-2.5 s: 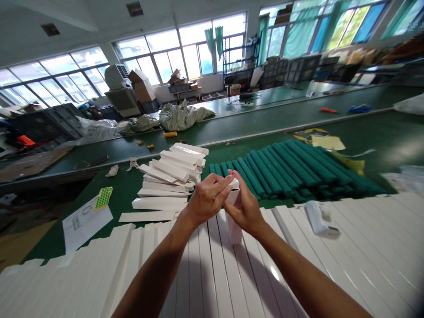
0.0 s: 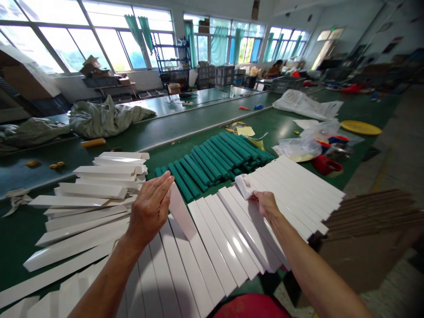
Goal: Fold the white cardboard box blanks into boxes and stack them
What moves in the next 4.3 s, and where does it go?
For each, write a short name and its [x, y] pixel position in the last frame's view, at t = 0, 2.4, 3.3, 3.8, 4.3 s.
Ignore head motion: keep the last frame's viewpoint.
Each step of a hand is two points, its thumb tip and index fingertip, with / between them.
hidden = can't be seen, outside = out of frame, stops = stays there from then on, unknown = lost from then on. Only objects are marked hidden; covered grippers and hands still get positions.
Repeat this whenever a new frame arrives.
long white cardboard box: [179, 209] [169, 221] [196, 242] [193, 230] [193, 230]
white tape dispenser: [246, 186] [243, 188] [249, 194] [253, 195] [255, 195]
left hand: [170, 193]/[178, 178] [166, 191]/[174, 177] [181, 194]/[180, 197] [249, 211]/[251, 179] [254, 209]/[251, 179]
right hand: [253, 186]/[251, 189] [254, 195]/[251, 191] [259, 201]/[260, 201] [257, 200]/[261, 201] [260, 202]/[267, 205]

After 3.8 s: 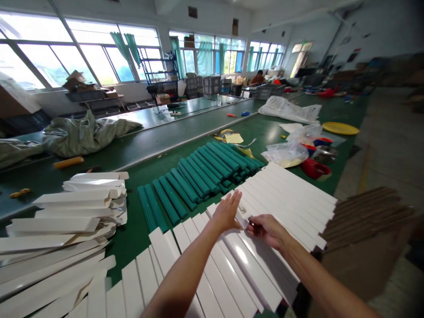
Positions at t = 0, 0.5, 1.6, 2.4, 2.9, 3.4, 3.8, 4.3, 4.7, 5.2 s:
long white cardboard box: [169, 268] [169, 268] [169, 268] [166, 308] [105, 307] outside outside outside outside outside
left hand: [239, 232]/[239, 194] [246, 229]/[239, 193] [247, 229]/[239, 192] [159, 242]/[153, 236] [147, 260]/[142, 253] [143, 268]/[136, 255] [138, 276]/[143, 249] [149, 261]/[119, 253] [81, 278]/[38, 270] outside
right hand: [247, 219]/[251, 221] [250, 222]/[257, 225] [250, 228]/[260, 235] [179, 259]/[185, 267] [147, 272]/[161, 279] [129, 276]/[152, 281] [116, 285]/[149, 281] [134, 277]/[160, 269] [135, 311]/[159, 300] [160, 303]/[175, 300]

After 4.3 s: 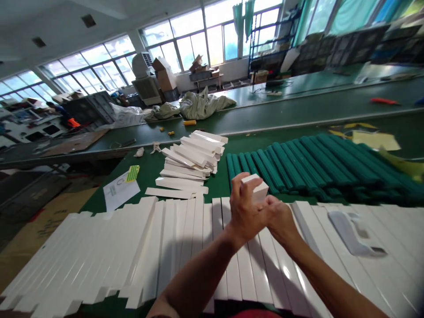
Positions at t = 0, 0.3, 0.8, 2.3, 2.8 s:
long white cardboard box: [257, 196] [213, 234] [174, 262] hidden [178, 221]
long white cardboard box: [179, 184] [179, 184] [179, 184] hidden [292, 212]
left hand: [273, 199]/[262, 180] [216, 184]/[203, 168] [190, 220]/[180, 202] unknown
right hand: [252, 202]/[266, 211] [241, 221]/[253, 229] [243, 233]/[253, 241] [370, 237]/[373, 253] [270, 223]/[273, 199]

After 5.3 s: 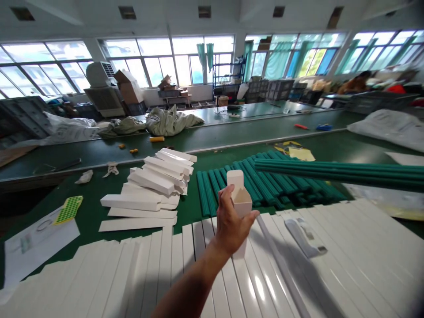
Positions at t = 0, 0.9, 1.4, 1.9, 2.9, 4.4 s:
long white cardboard box: [240, 221] [279, 240] [278, 246] [279, 255] [253, 236] [252, 231]
left hand: [251, 211]/[234, 186] [298, 238]/[269, 201] [295, 245]/[268, 207] [293, 249]/[260, 214] [249, 215]/[252, 204] [252, 214]/[265, 200]

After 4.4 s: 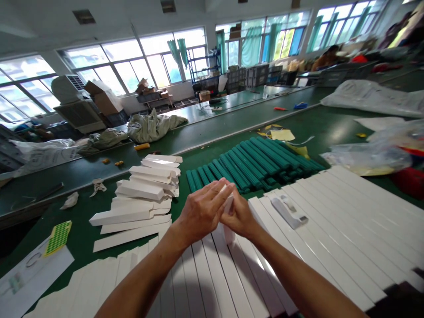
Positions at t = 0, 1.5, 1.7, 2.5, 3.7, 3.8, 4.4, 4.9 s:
long white cardboard box: [229, 218] [200, 239] [208, 232] [223, 236] [220, 238] [223, 243] [211, 241] [220, 237]
left hand: [225, 202]/[235, 187] [206, 260]/[213, 239] [198, 240]/[206, 228] [220, 243]/[231, 232] [214, 242]/[221, 234] [216, 249]/[224, 238] [206, 249]/[211, 239] [211, 246]/[218, 239]
right hand: [219, 209]/[222, 180] [127, 186]/[119, 161] [193, 173]/[190, 160] [180, 176]/[169, 155] [290, 200]/[287, 203] [253, 192]/[247, 184] [222, 182]/[224, 186] [299, 214]/[299, 220]

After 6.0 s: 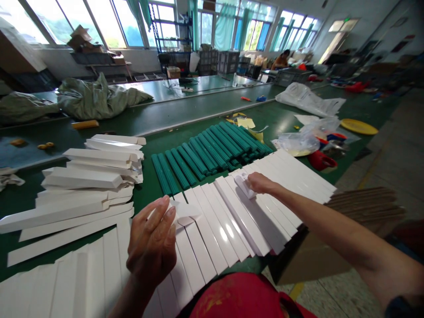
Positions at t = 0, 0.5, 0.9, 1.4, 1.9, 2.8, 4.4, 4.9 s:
long white cardboard box: [182, 213] [182, 212] [186, 213] [192, 215] [204, 198] [192, 217] stops
left hand: [171, 224]/[176, 215] [170, 222]/[176, 212] [174, 222]/[181, 210] [178, 222]/[186, 211] [192, 186]/[197, 175] [249, 190]/[246, 168] [256, 194]/[246, 172] [254, 194]/[246, 172]
right hand: [245, 185]/[250, 185] [252, 180]/[260, 182] [256, 185]/[259, 188] [258, 193]/[264, 193] [262, 197]/[269, 199] [265, 194]/[267, 201] [257, 195]/[267, 197] [271, 194]/[280, 198]

